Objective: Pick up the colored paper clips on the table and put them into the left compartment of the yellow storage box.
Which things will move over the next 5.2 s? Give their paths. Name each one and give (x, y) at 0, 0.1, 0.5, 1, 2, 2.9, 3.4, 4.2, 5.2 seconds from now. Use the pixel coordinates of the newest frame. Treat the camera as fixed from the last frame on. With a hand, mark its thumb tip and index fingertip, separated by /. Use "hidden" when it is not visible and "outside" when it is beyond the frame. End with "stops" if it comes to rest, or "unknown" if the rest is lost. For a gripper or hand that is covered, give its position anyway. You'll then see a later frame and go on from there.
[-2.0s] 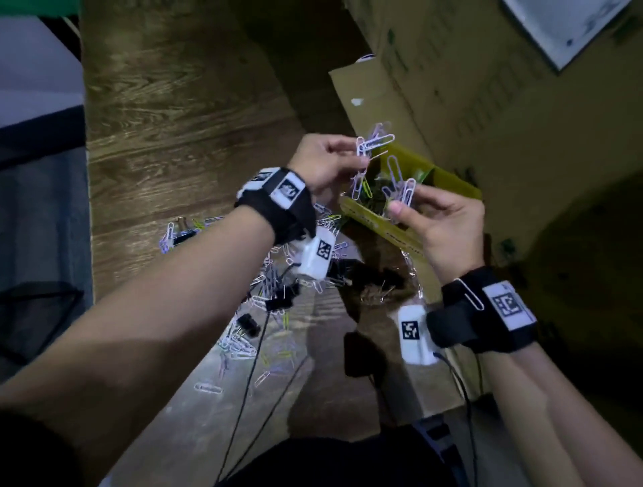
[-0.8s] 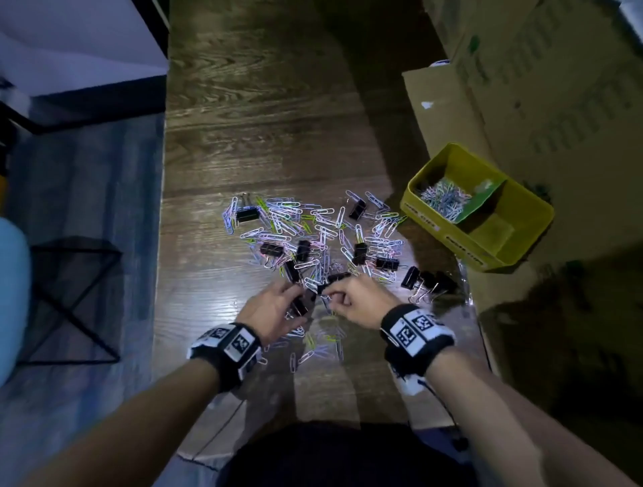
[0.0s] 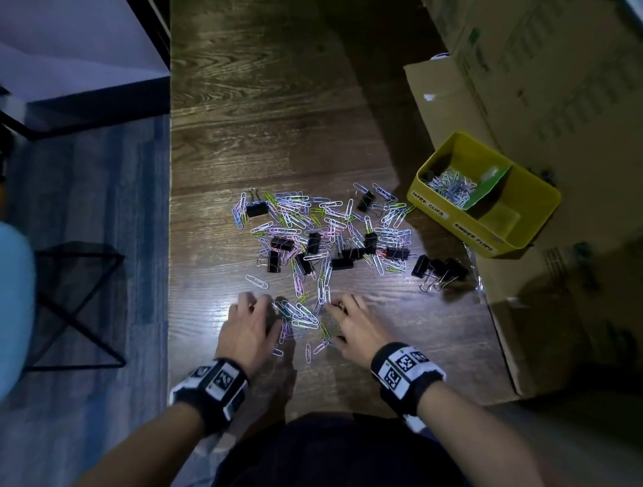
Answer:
bunch of colored paper clips: (299, 314) (300, 315) (301, 317) (305, 320) (322, 314) (469, 155) (454, 190) hidden hidden
left hand: (279, 326)/(269, 309) (284, 333)/(271, 317) (284, 323)/(279, 298) (284, 357)/(285, 329) (317, 325)/(314, 317) (466, 166)/(465, 164) (430, 177)/(432, 176) (305, 333)/(327, 315) (314, 336)/(319, 314)
right hand: (333, 334)/(325, 303) (331, 337)/(329, 297) (317, 346)/(315, 300) (314, 366)/(323, 299) (341, 315)/(339, 312) (480, 202)/(495, 185) (456, 167)/(454, 160) (333, 324)/(326, 290) (335, 329)/(332, 317)

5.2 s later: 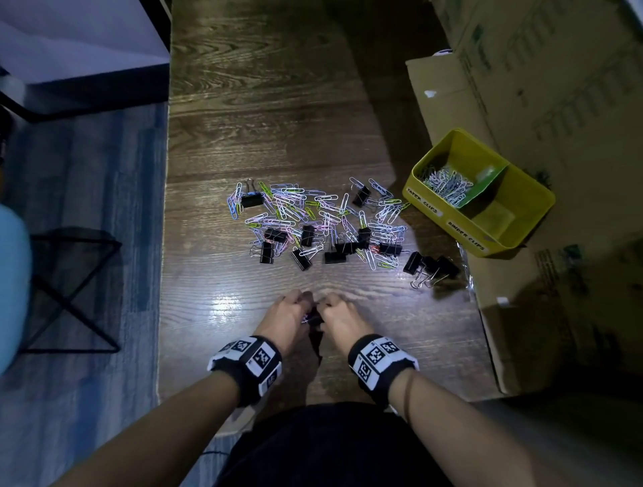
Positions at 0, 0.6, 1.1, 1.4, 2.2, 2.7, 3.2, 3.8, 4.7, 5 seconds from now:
bunch of colored paper clips: (311, 317) (317, 309) (343, 280) (412, 214) (461, 160) hidden hidden hidden hidden hidden
bunch of colored paper clips: hidden hidden (315, 316) (315, 316) (315, 316) (315, 316) (306, 326) hidden hidden (312, 315)
left hand: (303, 327)/(310, 307) (313, 319)/(314, 301) (327, 283)/(328, 269) (383, 214)/(392, 200) (444, 169)/(445, 161) (368, 245)/(376, 248) (296, 332)/(314, 312) (293, 341)/(304, 312) (294, 332)/(308, 312) (307, 325)/(309, 321)
right hand: (324, 321)/(322, 310) (332, 311)/(326, 312) (359, 291)/(361, 283) (415, 236)/(422, 224) (455, 165)/(462, 152) (394, 215)/(389, 208) (315, 347)/(323, 308) (316, 326)/(309, 317) (320, 330)/(315, 322) (325, 315)/(320, 317)

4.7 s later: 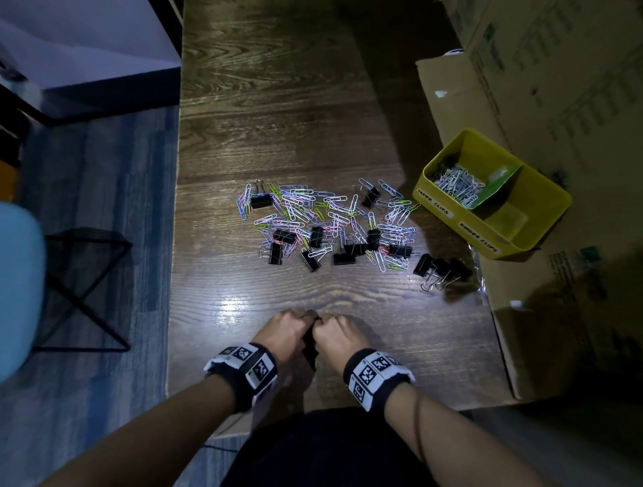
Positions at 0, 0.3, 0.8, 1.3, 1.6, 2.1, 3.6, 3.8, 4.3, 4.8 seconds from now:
bunch of colored paper clips: hidden (320, 317) (413, 235) (475, 169) hidden hidden hidden hidden hidden hidden
black binder clip: (316, 237) (316, 237) (316, 237) (316, 237) (316, 237) (316, 237) (326, 165) (346, 168) (352, 166) (352, 166)
left hand: (303, 334)/(317, 314) (316, 327)/(317, 323) (401, 224)/(401, 214) (461, 181)/(464, 170) (428, 180)/(431, 180) (333, 261)/(321, 221) (319, 164)/(322, 158) (343, 168)/(344, 160) (268, 199)/(264, 181) (260, 196)/(262, 185)
right hand: (329, 332)/(324, 324) (334, 317)/(329, 319) (438, 243)/(438, 229) (490, 155)/(487, 149) (463, 166)/(459, 153) (351, 257)/(342, 227) (356, 201)/(357, 195) (368, 206)/(371, 201) (355, 218)/(359, 203) (306, 269)/(297, 253)

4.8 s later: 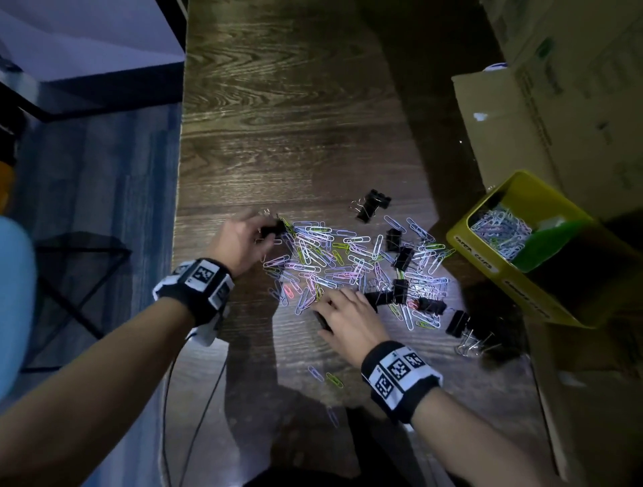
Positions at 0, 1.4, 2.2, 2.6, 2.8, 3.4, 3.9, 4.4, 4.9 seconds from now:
bunch of colored paper clips: (316, 263) (328, 309) (319, 365) (331, 385) (333, 387) (378, 363) (524, 284) (527, 213) hidden
black binder clip: (272, 229) (264, 200) stops
black binder clip: (323, 319) (375, 306) hidden hidden hidden hidden hidden hidden hidden
left hand: (272, 237)/(274, 224) (324, 332)/(331, 294) (312, 377)/(310, 328) (330, 406)/(329, 357) (324, 398)/(333, 366) (346, 362)/(356, 339) (531, 226)/(532, 204) (470, 205)/(486, 204) (360, 371)/(370, 352)
right hand: (322, 326)/(313, 306) (374, 315)/(373, 301) (335, 385)/(327, 342) (336, 407)/(335, 362) (344, 401)/(338, 373) (407, 378)/(410, 355) (537, 302)/(555, 279) (526, 213)/(534, 197) (430, 296)/(425, 286)

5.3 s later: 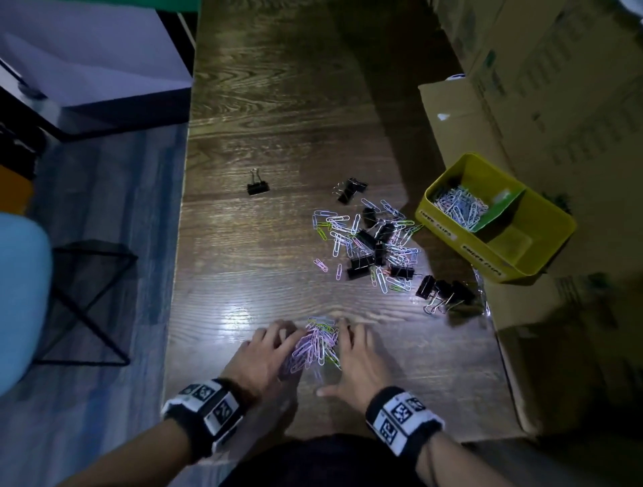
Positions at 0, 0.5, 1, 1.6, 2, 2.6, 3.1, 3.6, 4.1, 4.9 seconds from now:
bunch of colored paper clips: (316, 346) (314, 345) (317, 338) (412, 231) (494, 180) hidden hidden hidden hidden hidden
left hand: (293, 376)/(305, 327) (304, 347)/(317, 319) (304, 337)/(310, 329) (393, 233)/(401, 222) (453, 205)/(449, 196) (399, 216)/(409, 216) (297, 357)/(292, 340) (313, 370)/(326, 312) (313, 344)/(320, 333) (312, 342)/(325, 320)
right hand: (314, 391)/(344, 314) (322, 358)/(319, 327) (329, 341)/(327, 324) (429, 252)/(438, 226) (486, 184)/(496, 170) (445, 191)/(443, 181) (342, 371)/(347, 360) (311, 370)/(336, 311) (328, 356)/(323, 353) (326, 350)/(323, 339)

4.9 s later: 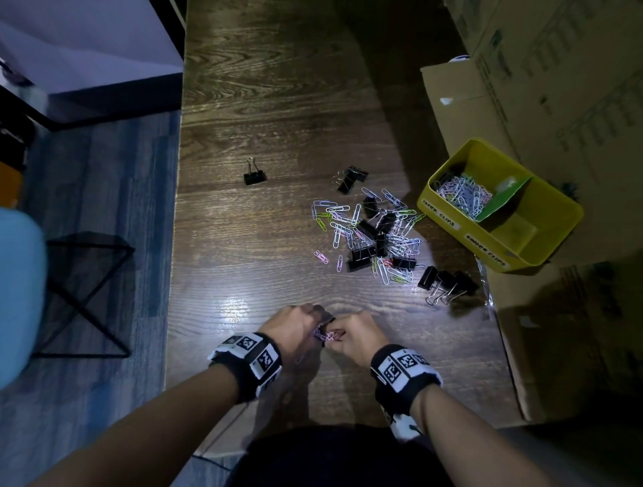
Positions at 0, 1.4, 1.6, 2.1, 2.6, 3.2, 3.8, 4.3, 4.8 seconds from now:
bunch of colored paper clips: (328, 333) (470, 178) hidden hidden hidden hidden hidden hidden hidden
small bunch of paper clips: hidden (331, 328) (331, 328) (319, 335) hidden hidden (467, 207) (497, 171) hidden
left hand: (313, 334)/(326, 312) (463, 190)/(467, 191) (435, 184)/(443, 183) (321, 370)/(313, 329) (287, 408)/(302, 374) (303, 364)/(307, 354) (431, 214)/(432, 205) (451, 158)/(462, 156) (359, 210)/(378, 194)
right hand: (328, 342)/(324, 332) (471, 181)/(473, 168) (462, 174)/(460, 165) (329, 349)/(330, 310) (333, 347)/(327, 344) (329, 348)/(325, 347) (465, 217)/(464, 219) (483, 173)/(477, 167) (359, 264)/(354, 228)

